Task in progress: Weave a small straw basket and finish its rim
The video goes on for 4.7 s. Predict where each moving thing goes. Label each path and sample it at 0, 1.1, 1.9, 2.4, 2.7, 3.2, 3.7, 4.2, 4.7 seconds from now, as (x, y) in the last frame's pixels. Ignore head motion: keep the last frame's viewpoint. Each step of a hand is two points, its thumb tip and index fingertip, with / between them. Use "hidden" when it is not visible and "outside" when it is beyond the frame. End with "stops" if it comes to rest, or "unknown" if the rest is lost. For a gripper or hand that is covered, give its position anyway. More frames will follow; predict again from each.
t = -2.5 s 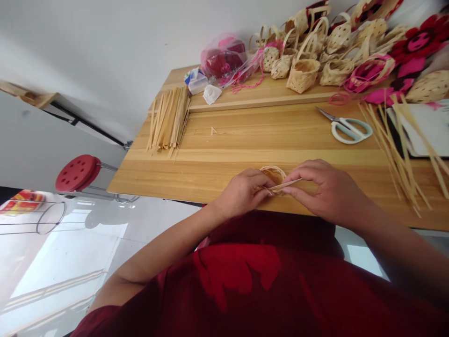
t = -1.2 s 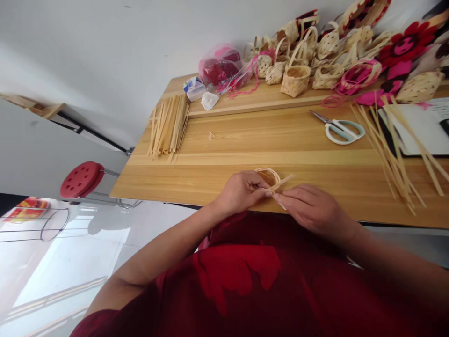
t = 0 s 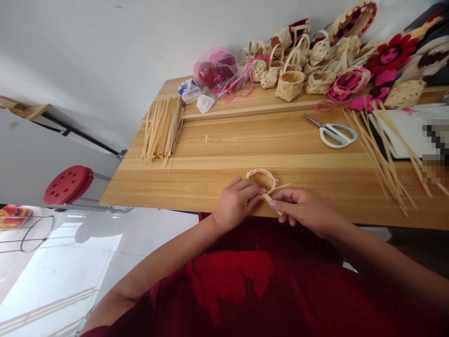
small round woven straw basket: (261, 183) (263, 183) (266, 189) (263, 195) (264, 200) (263, 197) (265, 193) (263, 193) (265, 197)
left hand: (265, 196)/(265, 193) (270, 194)/(261, 197) (257, 189)/(261, 191) (265, 194)/(261, 198) (266, 191)/(259, 198) (264, 194)/(261, 200) (263, 201)/(259, 205) (259, 201)/(258, 206) (260, 206)/(258, 212)
right hand: (267, 203)/(272, 208) (267, 195)/(273, 206) (277, 197)/(274, 201) (270, 203)/(267, 211) (275, 197)/(274, 207) (273, 193)/(274, 203) (274, 188)/(270, 196) (276, 203)/(263, 200) (271, 192)/(271, 203)

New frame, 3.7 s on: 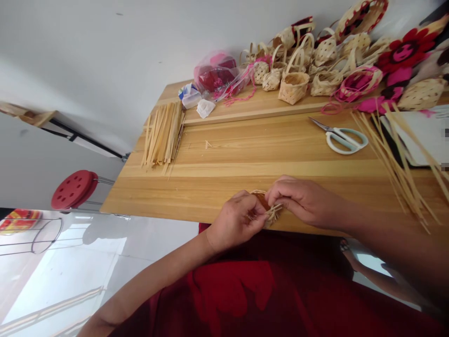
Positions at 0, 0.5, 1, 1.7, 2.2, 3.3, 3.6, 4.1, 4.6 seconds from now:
small round woven straw basket: (267, 205) (265, 206) (267, 210) (262, 205) (259, 206) (259, 204) (261, 203) (259, 202) (258, 198)
left hand: (265, 213)/(261, 218) (261, 214)/(259, 220) (261, 219)/(260, 226) (266, 215)/(267, 218) (260, 215)/(266, 226) (256, 209)/(256, 216) (257, 207)/(258, 213) (256, 212)/(265, 217) (260, 211)/(261, 212)
right hand: (277, 200)/(272, 209) (279, 217)/(264, 213) (273, 205)/(274, 216) (270, 206)/(263, 206) (268, 216)/(261, 213) (267, 209)/(268, 216) stops

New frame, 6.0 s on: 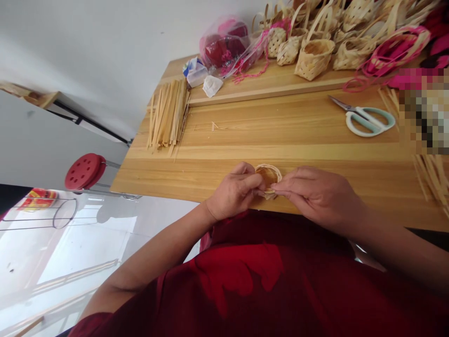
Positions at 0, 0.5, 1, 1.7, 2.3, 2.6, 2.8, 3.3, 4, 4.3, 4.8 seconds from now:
left hand: (261, 188)/(264, 193) (257, 186)/(267, 191) (272, 194)/(273, 194) (278, 195)/(273, 193) (277, 194)/(272, 192) (275, 192)/(272, 192) (272, 190)/(269, 191) (276, 189)/(272, 187) (272, 186)/(272, 185) (278, 206)/(280, 179) (276, 217)/(283, 168)
right hand: (283, 188)/(271, 193) (288, 202)/(274, 205) (289, 207)/(271, 204) (279, 191)/(285, 196) (277, 193)/(283, 198) (276, 193)/(282, 198) (276, 191)/(280, 195) (275, 187)/(279, 192) (276, 185)/(279, 188) (285, 180)/(281, 177) (279, 182)/(276, 188)

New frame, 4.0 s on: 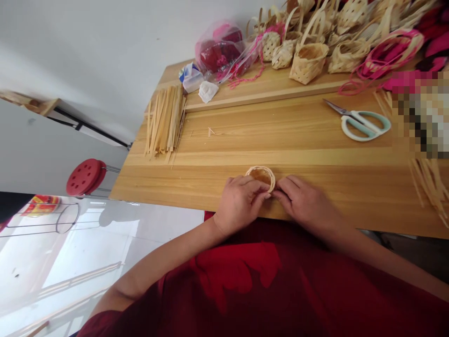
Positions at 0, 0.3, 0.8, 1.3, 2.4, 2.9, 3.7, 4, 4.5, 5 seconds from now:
small round woven straw basket: (261, 181) (261, 189) (264, 193) (267, 201) (269, 211) (268, 208) (275, 219) (272, 221) (273, 224) (277, 231)
left hand: (268, 192)/(268, 191) (274, 213)/(275, 185) (271, 225)/(278, 176) (272, 211)/(272, 193) (275, 226)/(271, 198) (271, 216)/(267, 186) (273, 217)/(278, 203) (270, 218)/(269, 205) (268, 217)/(280, 208) (268, 222)/(285, 216)
right hand: (273, 191)/(276, 193) (281, 186)/(278, 182) (274, 189)/(272, 194) (276, 188)/(275, 194) (272, 194)/(267, 183) (275, 192)/(269, 173) (281, 203)/(266, 188) (278, 204)/(262, 188) (274, 206)/(263, 189) (282, 211)/(269, 199)

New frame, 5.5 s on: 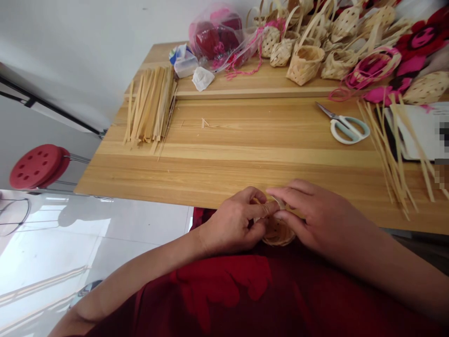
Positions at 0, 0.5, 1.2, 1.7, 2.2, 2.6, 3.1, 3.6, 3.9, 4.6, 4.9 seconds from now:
small round woven straw basket: (277, 226) (276, 224) (260, 209) (265, 205) stops
left hand: (262, 219)/(284, 212) (264, 217)/(274, 214) (255, 206)/(256, 198) (255, 198)/(261, 194) (256, 196)/(261, 194) (253, 197)/(266, 191) (252, 198)/(264, 195) (253, 197)/(266, 196) (254, 199)/(266, 197) (253, 198)/(268, 196) (253, 198)/(266, 199)
right hand: (283, 207)/(270, 203) (284, 210)/(270, 197) (259, 191)/(247, 179) (264, 187)/(250, 181) (263, 185)/(252, 183) (261, 184)/(254, 180) (262, 187)/(254, 183) (263, 186)/(255, 180) (264, 188)/(257, 186) (261, 186)/(253, 187) (262, 187)/(253, 186)

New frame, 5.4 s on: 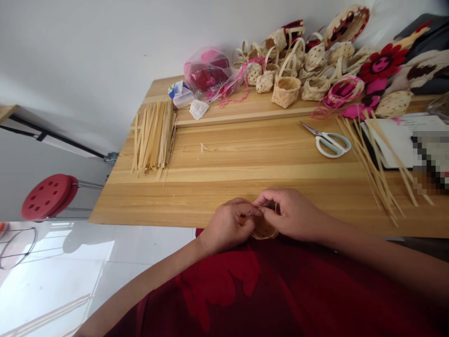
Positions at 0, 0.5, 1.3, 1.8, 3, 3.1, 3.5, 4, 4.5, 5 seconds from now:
small round woven straw basket: (264, 224) (263, 222) (259, 215) (257, 217) (266, 223) (267, 223) (265, 220) (261, 217) stops
left hand: (250, 218)/(262, 218) (270, 248)/(266, 213) (258, 232)/(260, 202) (259, 227)/(258, 207) (266, 228)/(267, 212) (268, 228)/(268, 212) (267, 224)/(266, 208) (263, 222)/(261, 206) stops
right hand: (261, 210)/(255, 213) (266, 203)/(261, 200) (262, 195)/(255, 191) (260, 199)/(253, 193) (276, 206)/(269, 210) (279, 206)/(273, 212) (279, 207)/(272, 211) (275, 205)/(268, 215) (270, 204)/(263, 214) (269, 202)/(261, 210)

